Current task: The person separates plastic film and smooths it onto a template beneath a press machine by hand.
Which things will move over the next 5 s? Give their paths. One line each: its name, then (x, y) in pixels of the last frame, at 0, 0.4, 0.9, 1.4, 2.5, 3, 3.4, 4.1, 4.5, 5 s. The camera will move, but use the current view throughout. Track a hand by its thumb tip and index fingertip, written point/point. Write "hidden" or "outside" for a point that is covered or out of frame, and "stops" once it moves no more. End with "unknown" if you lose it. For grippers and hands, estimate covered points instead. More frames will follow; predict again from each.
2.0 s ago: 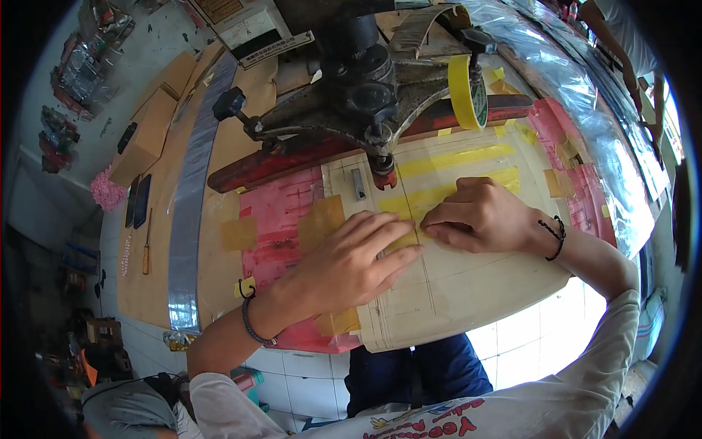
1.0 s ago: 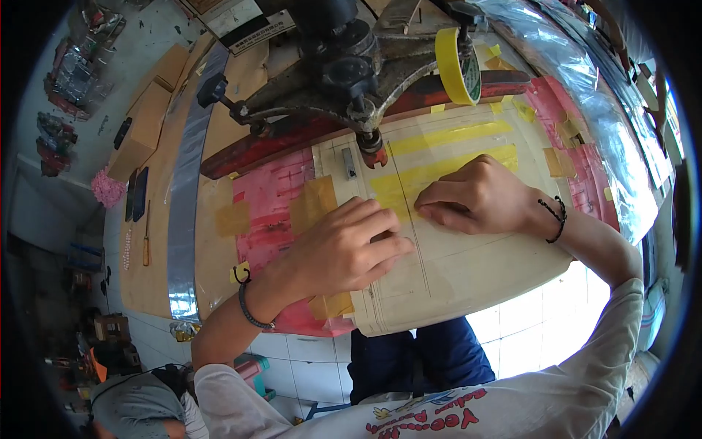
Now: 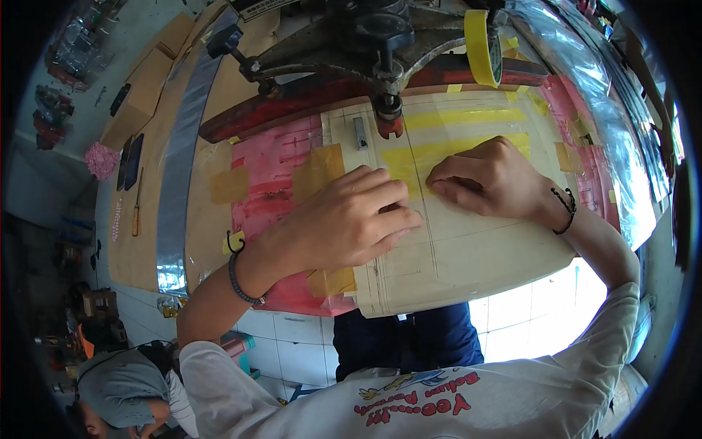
left hand: (391, 235)/(413, 225) (396, 234)/(415, 226) (392, 235)/(411, 226) (395, 232)/(417, 220) (401, 243)/(415, 227) (400, 249)/(412, 234) (406, 259)/(409, 238) (407, 257)/(409, 239) (402, 256)/(413, 238) (405, 249)/(412, 235)
right hand: (443, 186)/(438, 180) (446, 185)/(432, 166) (439, 189)/(416, 143) (446, 203)/(440, 180) (443, 157)/(446, 115) (444, 159)/(442, 116) (442, 161)/(435, 122) (465, 173)/(453, 155) (453, 157)/(456, 140) (450, 167)/(435, 139)

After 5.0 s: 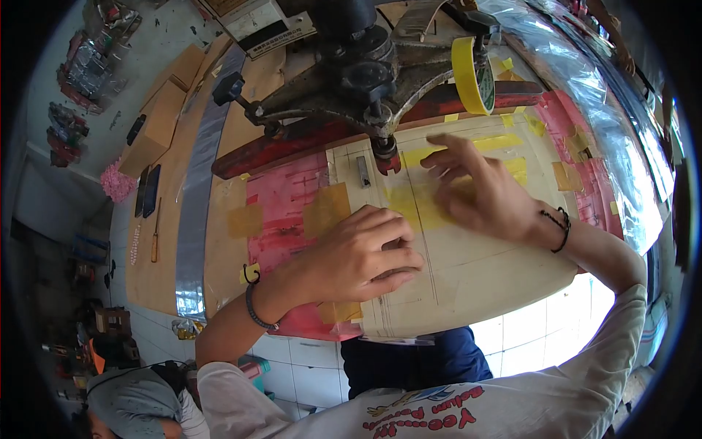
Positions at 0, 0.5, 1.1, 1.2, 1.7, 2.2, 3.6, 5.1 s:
clear plastic film strip: (432, 255) (431, 257) (430, 255) (430, 254) (432, 253) (434, 253) (431, 270) (420, 259)
left hand: (406, 279)/(412, 266) (401, 278)/(413, 268) (402, 279)/(409, 267) (402, 279)/(409, 267) (405, 279)/(414, 266) (406, 279)/(413, 265) (411, 319)/(432, 252) (419, 275)/(414, 228)
right hand: (447, 199)/(431, 174) (457, 184)/(440, 168) (432, 199)/(426, 161) (432, 201)/(426, 160) (430, 204)/(432, 156) (443, 209)/(466, 155) (430, 223)/(418, 179) (432, 251)/(419, 190)

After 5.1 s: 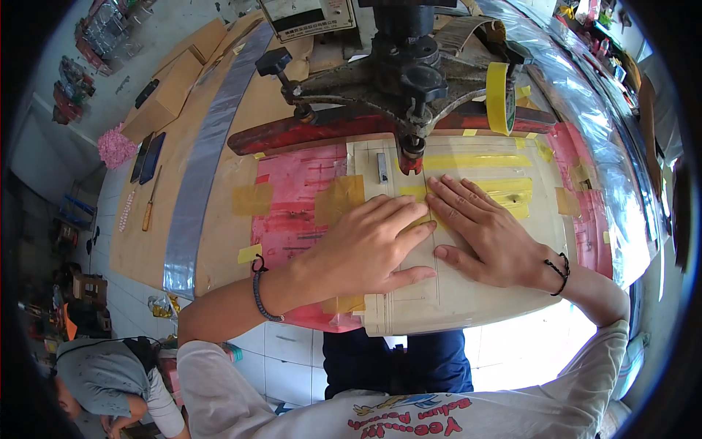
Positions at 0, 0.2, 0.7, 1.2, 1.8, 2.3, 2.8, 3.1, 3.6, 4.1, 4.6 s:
clear plastic film strip: (428, 259) (428, 257) (430, 255) (428, 251) (433, 268) (432, 269) (434, 271) (433, 272) (435, 263) (437, 253) (434, 255)
left hand: (425, 274)/(426, 228) (424, 271)/(426, 222) (424, 268)/(429, 219) (420, 261)/(427, 213) (398, 302)/(407, 280) outside unknown

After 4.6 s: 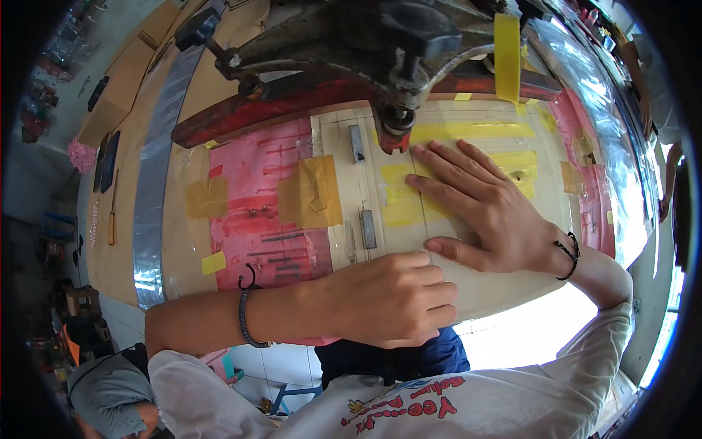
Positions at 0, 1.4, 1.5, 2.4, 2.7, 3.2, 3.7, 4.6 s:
clear plastic film strip: (428, 250) (432, 237) stops
right hand: (434, 242)/(419, 176) (432, 221)/(412, 166) unknown

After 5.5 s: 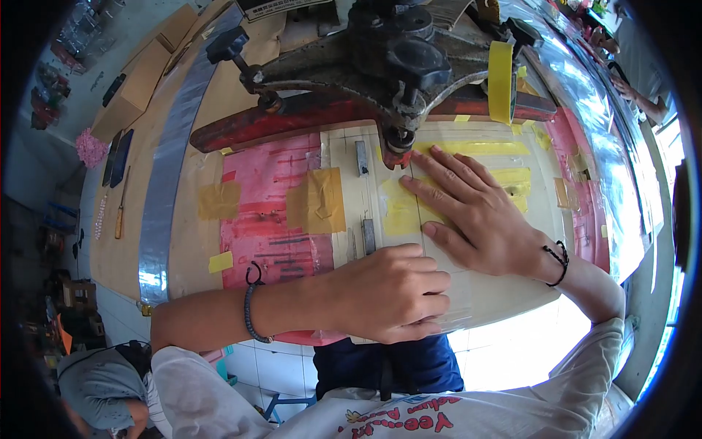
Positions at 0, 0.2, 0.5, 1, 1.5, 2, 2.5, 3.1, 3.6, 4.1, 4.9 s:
clear plastic film strip: (428, 246) (428, 247) (428, 253) (428, 256) (425, 255) (425, 254) (424, 252) (424, 251) (423, 249) (424, 250) (447, 283)
left hand: (432, 330)/(424, 310) (432, 329)/(423, 311) (428, 342)/(410, 328) (417, 351)/(398, 336) (421, 345)/(399, 333) (421, 345)/(401, 334) (422, 344)/(400, 333) (423, 345)/(402, 333) (424, 345)/(403, 332) (432, 341)/(411, 331) (439, 306)/(440, 297)

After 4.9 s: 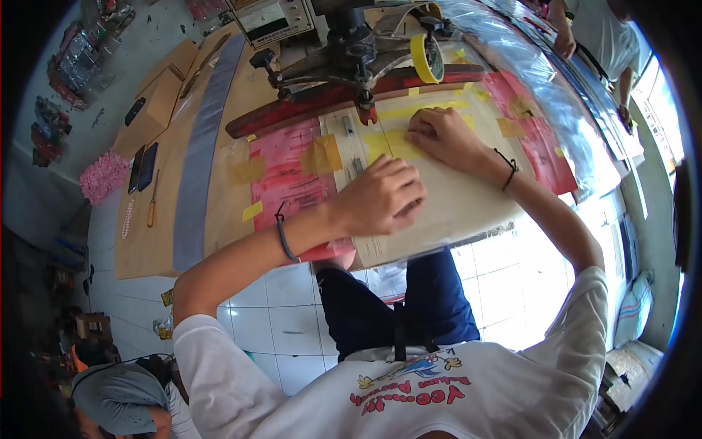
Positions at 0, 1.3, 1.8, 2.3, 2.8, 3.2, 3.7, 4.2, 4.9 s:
clear plastic film strip: (422, 198) (192, 187) (127, 340) (253, 395) (262, 403) (401, 343) (423, 216) stops
left hand: (418, 209)/(415, 199) (58, 85)/(114, 53) unknown
right hand: (410, 138)/(417, 130) (240, 260)/(226, 236) (247, 350)/(242, 346) (340, 292)/(351, 253) (351, 283)/(355, 282) (523, 277)/(518, 266) (478, 121)/(460, 114) (410, 190)/(392, 163) (407, 154)/(399, 124)

